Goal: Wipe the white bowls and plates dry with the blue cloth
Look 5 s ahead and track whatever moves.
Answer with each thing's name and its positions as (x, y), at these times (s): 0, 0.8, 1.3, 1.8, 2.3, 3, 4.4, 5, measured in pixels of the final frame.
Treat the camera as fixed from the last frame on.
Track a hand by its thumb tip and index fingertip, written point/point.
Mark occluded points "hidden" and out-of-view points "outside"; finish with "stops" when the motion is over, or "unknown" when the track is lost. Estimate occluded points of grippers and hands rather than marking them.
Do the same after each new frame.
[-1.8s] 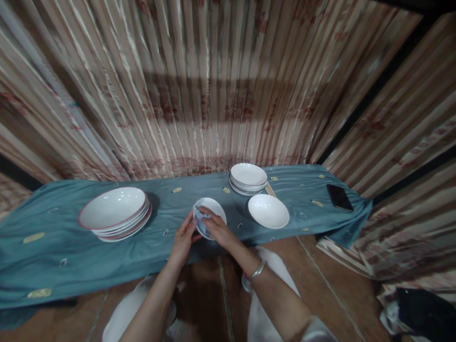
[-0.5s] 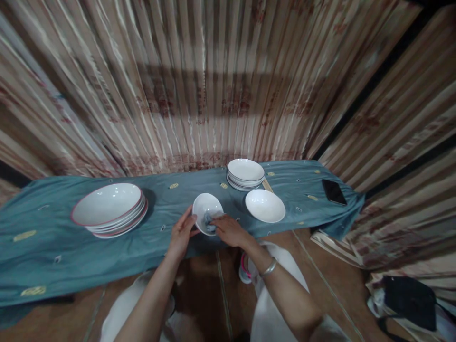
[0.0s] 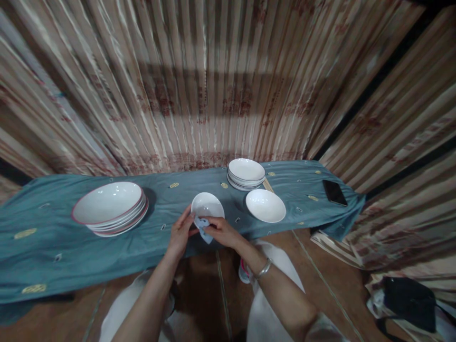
light blue cloth: (204, 229) (201, 200) (211, 209) (206, 223) (200, 213) (209, 214) (207, 197) (228, 210)
right hand: (202, 228)/(193, 222) (201, 213)/(200, 195) (212, 220)/(206, 208) (210, 226)/(197, 223) (202, 219)/(195, 207) (214, 222)/(207, 220) (211, 200)/(207, 191) (228, 214)/(224, 214)

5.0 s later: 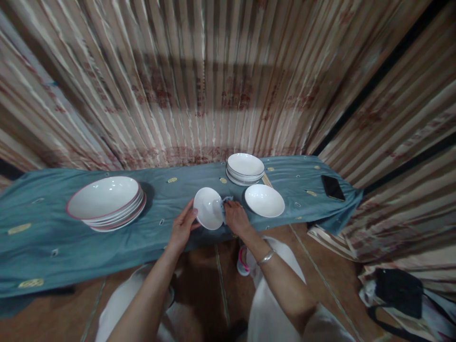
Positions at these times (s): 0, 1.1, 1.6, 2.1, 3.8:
white bowl with red flower: (209, 208) (209, 207) (204, 207) (206, 205) (187, 207)
light blue cloth: (227, 205) (201, 212) (203, 203) (226, 186) (178, 201)
left hand: (198, 209)/(194, 200) (190, 207)/(194, 201) (192, 213)/(196, 204) (177, 213)/(180, 209) (177, 221)/(177, 209)
right hand: (227, 209)/(223, 209) (201, 211)/(196, 214) (200, 208)/(199, 212) (218, 188)/(218, 190) (179, 214)/(172, 198)

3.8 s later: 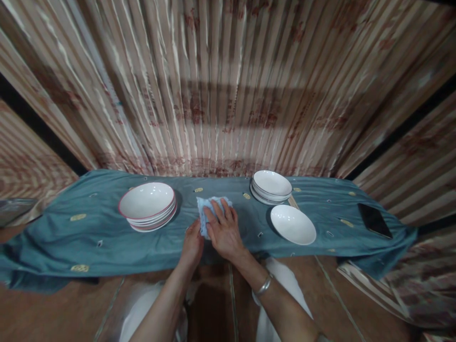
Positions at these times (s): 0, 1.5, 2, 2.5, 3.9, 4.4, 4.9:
light blue cloth: (209, 211) (209, 217) (224, 205) hidden (217, 206) (229, 216) (232, 212)
left hand: (204, 231)/(206, 219) (205, 223)/(209, 224) (202, 219)/(209, 221) (206, 218)/(213, 218) (203, 217)/(208, 216) (199, 216)/(205, 218) (205, 218)/(210, 218)
right hand: (208, 224)/(204, 208) (210, 229)/(206, 211) (231, 207)/(225, 201) unknown

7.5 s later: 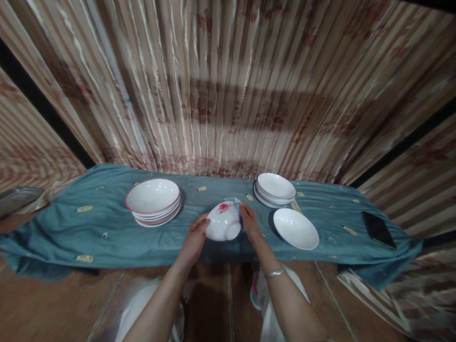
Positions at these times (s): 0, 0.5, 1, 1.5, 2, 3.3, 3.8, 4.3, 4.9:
white bowl with red flower: (223, 221) (217, 223) (218, 225) (213, 222) (215, 221) (213, 220) (212, 218) (217, 218) (220, 221)
light blue cloth: (236, 204) (214, 214) (230, 215) (231, 229) (230, 249) (224, 235) (214, 239) (216, 213) (229, 208)
left hand: (212, 219)/(214, 214) (213, 221)/(214, 216) (214, 223)/(216, 219) (204, 215)/(208, 214) (207, 213)/(210, 214) (205, 214)/(208, 215) (206, 216)/(208, 217) (203, 213)/(210, 215) (209, 216)/(213, 217)
right hand: (239, 204)/(232, 200) (220, 227)/(214, 210) (233, 214)/(231, 202) (233, 229)/(234, 215) (233, 250)/(238, 234) (223, 238)/(226, 229) (219, 249)/(217, 232) (206, 222)/(202, 207) (229, 200)/(225, 196)

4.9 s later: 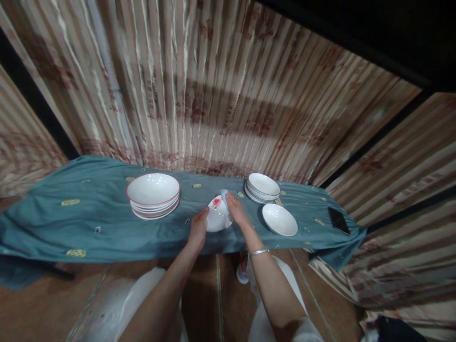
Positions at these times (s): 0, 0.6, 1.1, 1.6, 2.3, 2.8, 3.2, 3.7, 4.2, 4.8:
white bowl with red flower: (218, 214) (214, 213) (214, 213) (212, 211) (213, 212) (214, 213) (213, 213) (218, 211) (219, 212) (233, 218)
light blue cloth: (226, 202) (229, 212) (226, 218) (219, 221) (205, 211) (237, 224) (223, 209) (219, 208) (227, 208) (240, 236)
right hand: (226, 195)/(222, 192) (232, 204)/(226, 200) (228, 217)/(229, 214) (213, 234)/(219, 218) (206, 229)/(195, 217) (237, 226)/(234, 215) (221, 221)/(220, 206) (223, 224)/(217, 209) (227, 212)/(231, 201) (244, 221)/(236, 224)

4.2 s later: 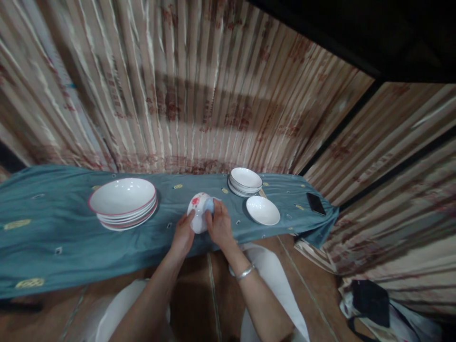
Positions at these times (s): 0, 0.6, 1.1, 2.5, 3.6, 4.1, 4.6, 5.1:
white bowl with red flower: (201, 212) (217, 217) (217, 220) (242, 215) (267, 207) stops
light blue cloth: (209, 207) (225, 233) (226, 244) (251, 240) (285, 219) (283, 218) (282, 218) (285, 213)
left hand: (197, 209)/(199, 207) (219, 227)/(218, 225) (222, 234)/(225, 233) (240, 232)/(233, 207) (253, 212)/(252, 209) (252, 214)/(250, 210) (251, 215)/(250, 209) (249, 217)/(247, 208)
right hand: (209, 211)/(213, 199) (228, 218)/(220, 222) (226, 229)/(223, 235) (255, 227)/(249, 227) (282, 211)/(281, 216) (280, 211)/(280, 217) (279, 212)/(280, 216) (282, 209)/(281, 211)

